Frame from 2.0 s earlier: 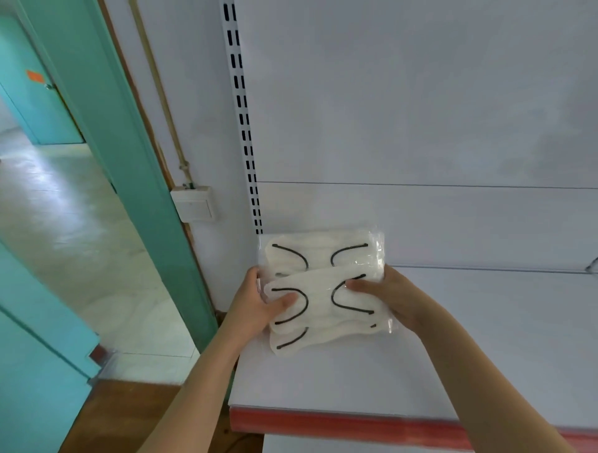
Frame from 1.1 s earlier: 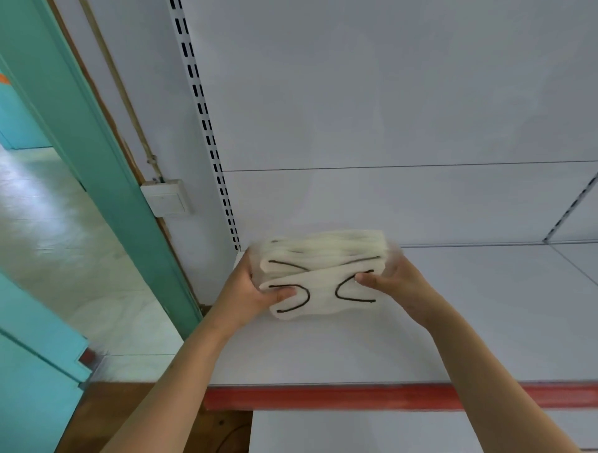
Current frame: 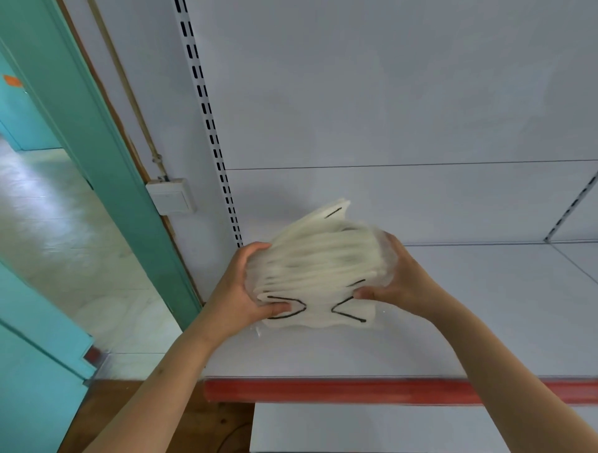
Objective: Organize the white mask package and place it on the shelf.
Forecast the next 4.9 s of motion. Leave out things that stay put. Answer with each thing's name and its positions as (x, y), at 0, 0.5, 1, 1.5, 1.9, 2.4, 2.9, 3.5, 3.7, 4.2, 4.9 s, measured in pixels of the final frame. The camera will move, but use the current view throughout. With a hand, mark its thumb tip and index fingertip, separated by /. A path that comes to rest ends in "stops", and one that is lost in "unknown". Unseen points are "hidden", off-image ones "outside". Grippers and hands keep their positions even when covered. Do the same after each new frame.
stack of white mask packets: (320, 271) (318, 293) (312, 282) (317, 289) (318, 293) (460, 280) outside outside outside outside outside
left hand: (293, 312)/(273, 250) (290, 317)/(281, 276) (279, 308)/(277, 266) (290, 316)/(276, 261) (295, 324)/(273, 262) (431, 277)/(429, 260) outside outside outside outside outside
right hand: (351, 295)/(363, 228) (351, 307)/(355, 233) (353, 293)/(351, 242) (357, 305)/(355, 233) (352, 315)/(353, 244) (516, 282)/(510, 270) outside outside outside outside outside

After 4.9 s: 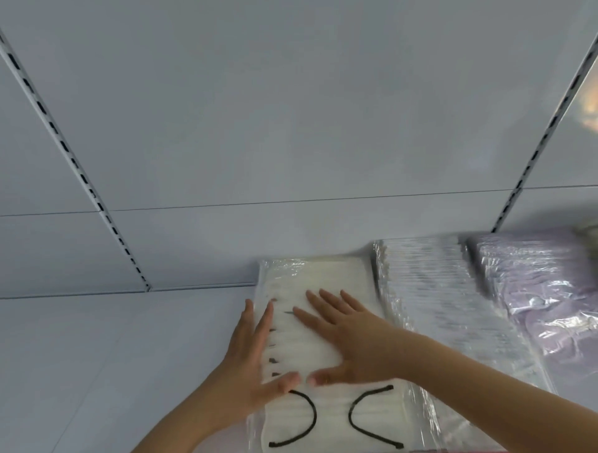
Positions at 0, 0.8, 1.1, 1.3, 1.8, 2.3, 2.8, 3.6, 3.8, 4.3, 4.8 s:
stack of white mask packets: (325, 360) (323, 355) (319, 357) (326, 354) (332, 357) (328, 301) stops
stack of purple mask packets: (547, 294) (547, 294) (547, 294) (547, 294) (547, 294) (547, 294) (556, 298) (541, 295) (551, 290) (554, 300) (563, 309)
left hand: (303, 385)/(270, 301) (304, 427)/(303, 337) (297, 382)/(291, 315) (267, 288)/(241, 267) (293, 287)/(282, 286) (501, 289)/(487, 259) outside/(555, 248) (563, 312)/(530, 263) (558, 293)/(540, 260) (588, 305)/(560, 252) (585, 309)/(571, 260)
right hand: (308, 376)/(295, 303) (340, 432)/(314, 343) (337, 427)/(320, 345) (415, 320)/(432, 277) (429, 350)/(447, 308) (561, 353)/(592, 322) outside/(597, 303) (558, 320)/(593, 306) (579, 321)/(595, 294) (596, 345)/outside outside

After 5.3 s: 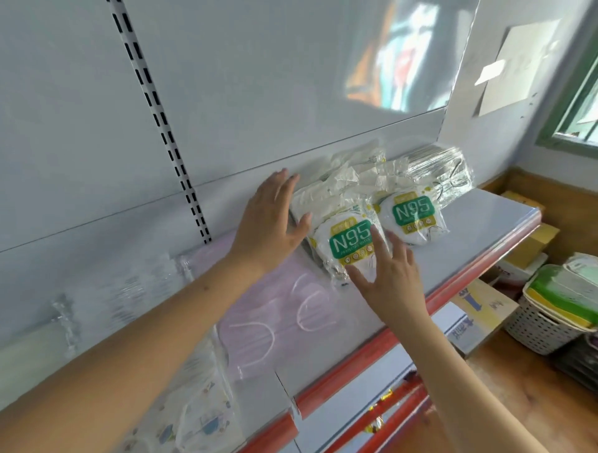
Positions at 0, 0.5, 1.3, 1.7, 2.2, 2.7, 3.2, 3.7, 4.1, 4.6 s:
stack of gray mask packets: (441, 173) (441, 173) (442, 178) (439, 175) (436, 185) (426, 183) (430, 176) (455, 167) (471, 173) (470, 185)
left hand: (309, 212)/(293, 177) (368, 218)/(343, 190) (446, 173)/(425, 146) (441, 189)/(425, 146) (454, 195)/(422, 152) (450, 202)/(414, 194) (440, 200)/(407, 191) (468, 182)/(408, 163) (480, 202)/(425, 161) (480, 205)/(444, 172)
right hand: (349, 264)/(375, 225) (414, 214)/(431, 187) (455, 174)/(481, 154) (455, 164)/(480, 146) (453, 178)/(447, 155) (441, 179)/(433, 161) (461, 169)/(436, 157) (480, 167)/(463, 161) (497, 177)/(483, 157) (500, 180)/(465, 165)

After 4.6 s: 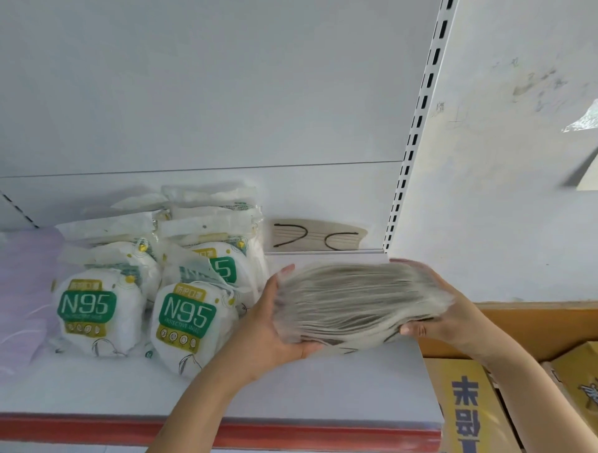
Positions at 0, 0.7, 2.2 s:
stack of gray mask packets: (360, 306) (340, 274) (331, 293)
left hand: (323, 348)/(299, 268) (326, 279)/(268, 233) (338, 318)/(326, 266)
right hand: (394, 330)/(385, 270) (373, 281)/(380, 244) (347, 306)/(363, 258)

